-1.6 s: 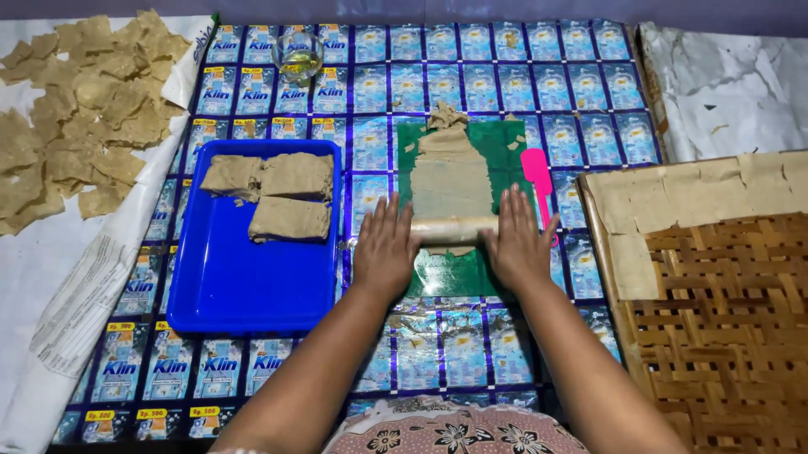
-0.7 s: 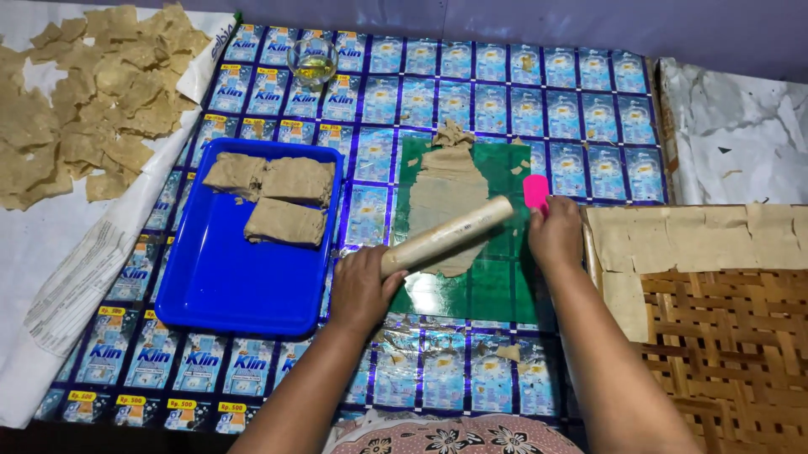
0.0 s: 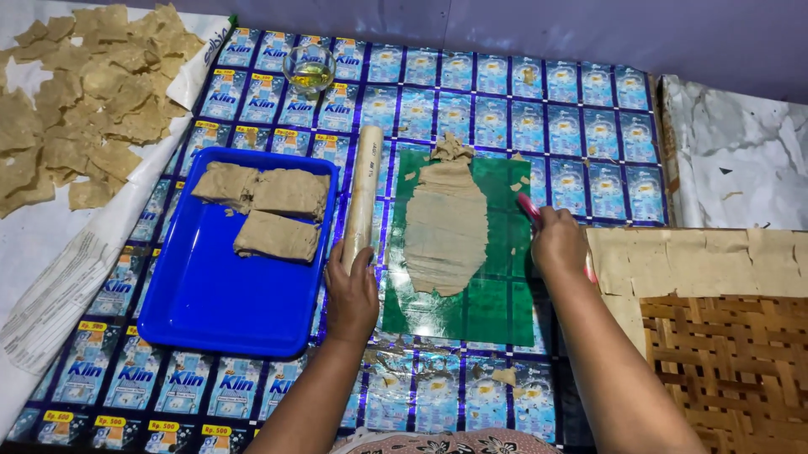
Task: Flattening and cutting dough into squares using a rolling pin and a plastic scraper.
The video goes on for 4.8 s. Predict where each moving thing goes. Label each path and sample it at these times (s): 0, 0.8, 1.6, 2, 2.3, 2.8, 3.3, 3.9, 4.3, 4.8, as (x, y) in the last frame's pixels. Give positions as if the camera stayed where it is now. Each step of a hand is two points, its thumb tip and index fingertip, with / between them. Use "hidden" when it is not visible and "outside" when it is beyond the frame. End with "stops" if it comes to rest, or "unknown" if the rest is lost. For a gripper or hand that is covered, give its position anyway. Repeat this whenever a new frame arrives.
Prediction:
pink plastic scraper: (552, 232) (515, 208) (454, 199) (526, 258) (531, 274) (505, 273) (455, 268) (482, 325) (470, 331) (472, 300)
right hand: (542, 232)/(540, 219) (497, 210)/(501, 212) (445, 200)/(441, 202) (513, 262)/(513, 259) (516, 274)/(518, 275) (492, 274)/(494, 277) (439, 270)/(442, 271) (479, 308)/(489, 311) (466, 314)/(477, 315) (468, 283)/(479, 285)

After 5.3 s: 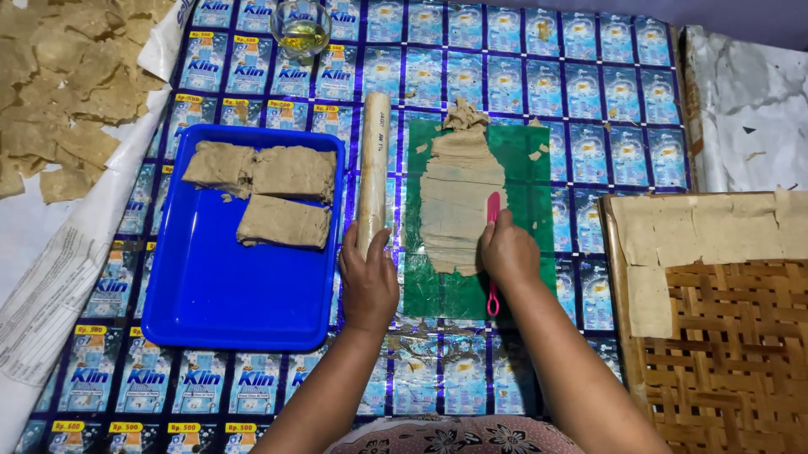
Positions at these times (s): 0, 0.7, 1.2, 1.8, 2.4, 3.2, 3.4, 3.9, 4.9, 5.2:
pink plastic scraper: (494, 243) (478, 272) (451, 308) (453, 278) (452, 233) (530, 302) (523, 257) (537, 158) (509, 141) (523, 161)
right hand: (491, 226)/(499, 228) (476, 257)/(485, 256) (447, 291)/(456, 288) (449, 257)/(457, 260) (451, 215)/(458, 218) (532, 310)/(518, 282) (524, 267)/(508, 241) (533, 157)/(528, 159) (524, 153)/(514, 136) (526, 179)/(526, 163)

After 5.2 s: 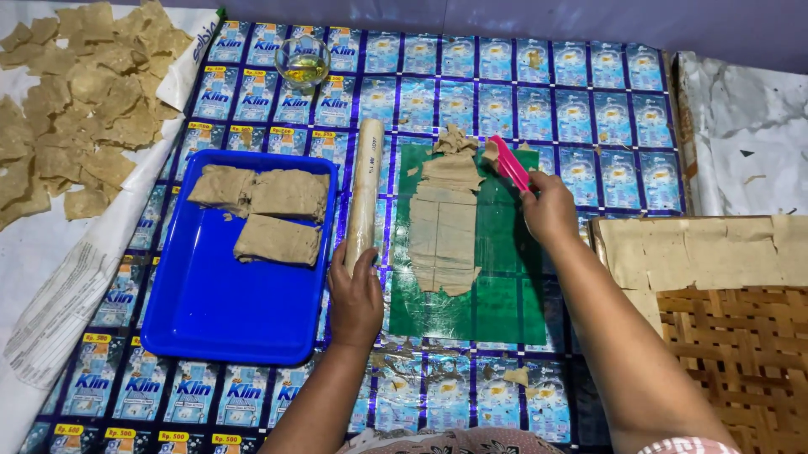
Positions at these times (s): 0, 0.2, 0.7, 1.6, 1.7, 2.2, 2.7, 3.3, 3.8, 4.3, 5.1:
pink plastic scraper: (520, 178) (508, 174) (543, 222) (447, 332) (447, 344) (532, 238) (509, 206) (515, 203) (517, 221) (497, 238) (530, 252)
cut rectangular dough piece: (456, 236) (456, 236) (456, 236) (456, 236) (456, 236) (456, 236) (456, 236) (456, 236) (456, 236) (460, 232) (434, 262)
left hand: (373, 270)/(378, 250) (373, 272)/(378, 252) (370, 273)/(375, 252) (446, 324)/(453, 292) (455, 328)/(467, 304) (419, 304)/(436, 289) (424, 301)/(432, 283) (420, 295)/(429, 275) (422, 268)/(433, 246) (423, 223)/(435, 224) (394, 247)/(419, 249)
right hand: (524, 195)/(524, 180) (511, 195)/(506, 172) (549, 236)/(548, 229) (447, 343)/(453, 339) (447, 349)/(449, 336) (541, 254)/(540, 247) (517, 216)/(521, 213) (517, 211)/(516, 194) (518, 232)/(524, 229) (498, 245)/(497, 243) (525, 291)/(534, 262)

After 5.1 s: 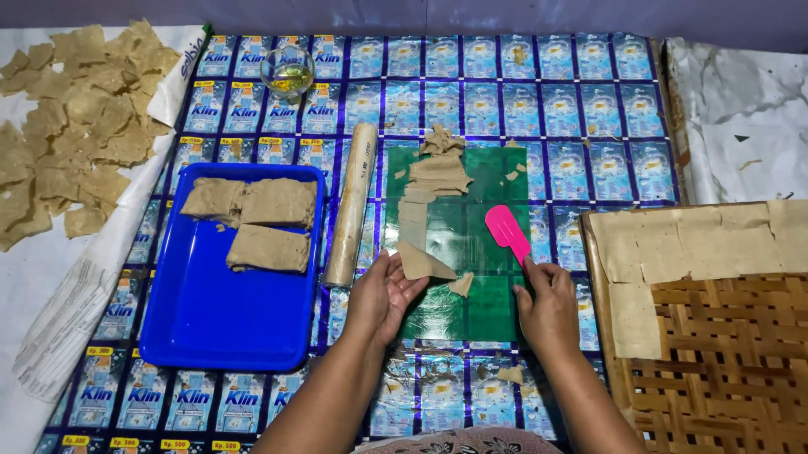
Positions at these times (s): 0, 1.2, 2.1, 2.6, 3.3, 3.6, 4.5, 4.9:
pink plastic scraper: (520, 250) (546, 251) (546, 251) (546, 251) (531, 239) (546, 279) (476, 178) (498, 149)
beige dough sheet: (419, 202) (419, 202) (419, 202) (419, 202) (419, 202) (419, 202) (431, 148) (437, 161)
cut rectangular dough piece: (423, 264) (706, 286) (707, 309) (707, 309) (683, 306) stops
left hand: (383, 250)/(408, 251) (505, 329)/(517, 317) (509, 336)/(520, 325) (509, 336)/(518, 325) (429, 303)/(427, 273) (423, 305)/(414, 272) (430, 178)/(438, 162) (419, 162)/(422, 142)
right hand: (516, 289)/(525, 260) (757, 303)/(726, 283) (733, 325)/(726, 323) (735, 334)/(724, 327) (544, 272)/(535, 244) (567, 293)/(558, 277) (498, 186)/(500, 194) (511, 158)/(511, 167)

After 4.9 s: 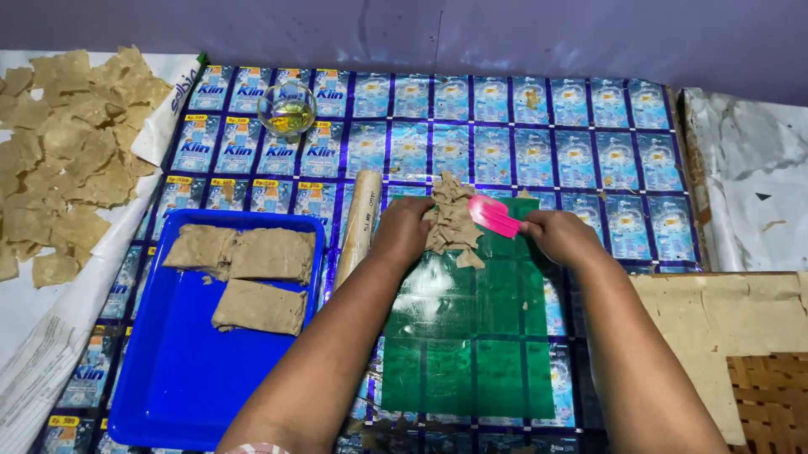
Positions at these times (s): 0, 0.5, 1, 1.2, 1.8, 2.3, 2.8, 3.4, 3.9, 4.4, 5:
cream pipe rolling pin: (356, 240) (356, 240) (356, 240) (356, 240) (378, 244) (448, 254) (458, 262) (446, 263) (442, 275) (445, 257) (450, 288)
pink plastic scraper: (514, 224) (503, 247) (555, 268) stops
beige dough sheet: (451, 231) (449, 250) (454, 250) (451, 251) (447, 261) (450, 258) (457, 261) (446, 262) (442, 266) (445, 268) (449, 261)
left hand: (430, 224)/(433, 203) (432, 267)/(440, 256) (444, 265)/(453, 232) (444, 285)/(447, 249) (374, 293)/(359, 251) (434, 257)/(436, 228) (439, 259)/(420, 220) (428, 291)/(418, 246) (416, 269)/(406, 241) (412, 232)/(399, 199) (416, 309)/(415, 271)
right hand: (524, 226)/(524, 234) (526, 262)/(514, 246) (466, 251)/(461, 220) (450, 275)/(451, 248) (496, 265)/(487, 246) (485, 241)/(490, 241) (495, 246)/(510, 214) (466, 283)/(475, 237) (468, 282)/(491, 243) (473, 229)/(481, 199) (497, 311)/(493, 264)

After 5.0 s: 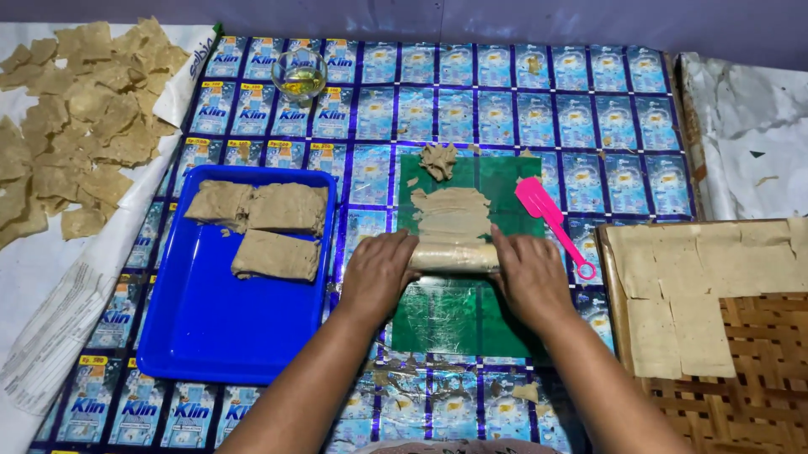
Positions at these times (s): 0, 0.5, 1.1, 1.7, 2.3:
cream pipe rolling pin: (453, 259) (452, 241) (449, 256) (448, 221) (447, 235)
left hand: (418, 275)/(417, 238) (417, 206)/(411, 185) (414, 234)/(407, 206) (412, 166)/(401, 133) (411, 215)/(406, 182)
right hand: (499, 278)/(495, 231) (488, 208)/(494, 185) (481, 241)/(501, 210) (482, 175)/(487, 141) (477, 211)/(489, 183)

